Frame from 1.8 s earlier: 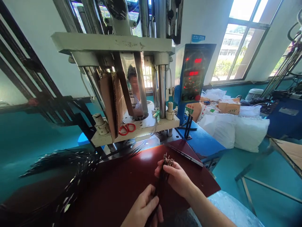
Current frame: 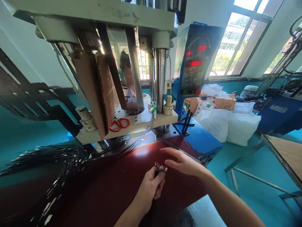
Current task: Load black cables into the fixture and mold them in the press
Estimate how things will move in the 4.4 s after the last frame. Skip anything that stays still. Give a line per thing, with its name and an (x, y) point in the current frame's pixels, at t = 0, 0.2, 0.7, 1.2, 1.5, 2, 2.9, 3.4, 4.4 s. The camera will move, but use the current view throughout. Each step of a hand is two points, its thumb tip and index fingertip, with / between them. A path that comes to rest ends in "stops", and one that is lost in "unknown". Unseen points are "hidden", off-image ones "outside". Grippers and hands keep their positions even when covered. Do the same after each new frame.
bundle of black cables with metal plugs: (157, 178) (155, 179) (158, 184) (161, 186) (159, 186) (158, 186) (150, 184) (153, 187) (151, 195)
slotted metal fixture bar: (176, 148) (179, 150) (164, 165) (163, 163) (162, 165) (163, 165) (161, 165) (158, 169) (157, 172)
left hand: (166, 171)/(163, 177) (164, 170)/(159, 174) (168, 178)/(162, 181) (171, 181)/(167, 182) (167, 177)/(164, 182) (165, 178)/(162, 183) (155, 171)/(155, 176) (163, 176)/(159, 181) (158, 173)/(155, 178)
right hand: (169, 163)/(163, 153) (194, 161)/(190, 158) (171, 170)/(167, 163) (170, 171)/(166, 161) (169, 172)/(166, 162) (171, 171)/(166, 162) (169, 173)/(165, 164) (167, 176)/(163, 167) (165, 178)/(160, 169)

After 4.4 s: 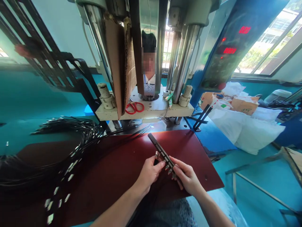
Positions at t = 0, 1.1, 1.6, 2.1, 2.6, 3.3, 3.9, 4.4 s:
bundle of black cables with metal plugs: (158, 178) (156, 180) (158, 181) (158, 181) (158, 181) (157, 183) (156, 182) (154, 184)
slotted metal fixture bar: (166, 160) (165, 159) (162, 159) (160, 159) (160, 159) (158, 161) stops
left hand: (168, 161)/(163, 164) (161, 155)/(157, 160) (159, 155)/(156, 160) (159, 154)/(157, 159) (153, 149)/(153, 155) (157, 154)/(153, 158) (153, 153)/(155, 156) (154, 152)/(153, 157)

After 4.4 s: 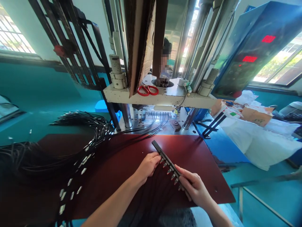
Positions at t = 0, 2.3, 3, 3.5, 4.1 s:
bundle of black cables with metal plugs: (159, 188) (163, 170) stops
slotted metal fixture bar: (172, 168) (191, 175) stops
bundle of black cables with molded plugs: (151, 131) (158, 137) (165, 149) (156, 154) (159, 154)
slotted metal fixture bar: (161, 112) (160, 116) (166, 130) (190, 137) (191, 148)
left hand: (163, 156)/(162, 160) (156, 150)/(156, 147) (174, 151)/(172, 157) (164, 157)/(164, 163) (167, 159)/(167, 166)
right hand: (179, 176)/(173, 166) (174, 108)/(173, 111) (181, 126)/(180, 129) (204, 138)/(204, 140) (199, 150)/(197, 148)

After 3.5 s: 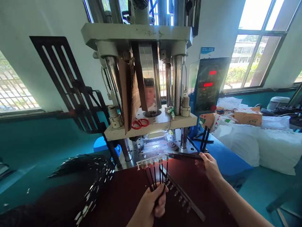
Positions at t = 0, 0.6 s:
slotted metal fixture bar: (185, 156) (187, 166)
right hand: (199, 152)/(201, 154) (198, 167)/(195, 165)

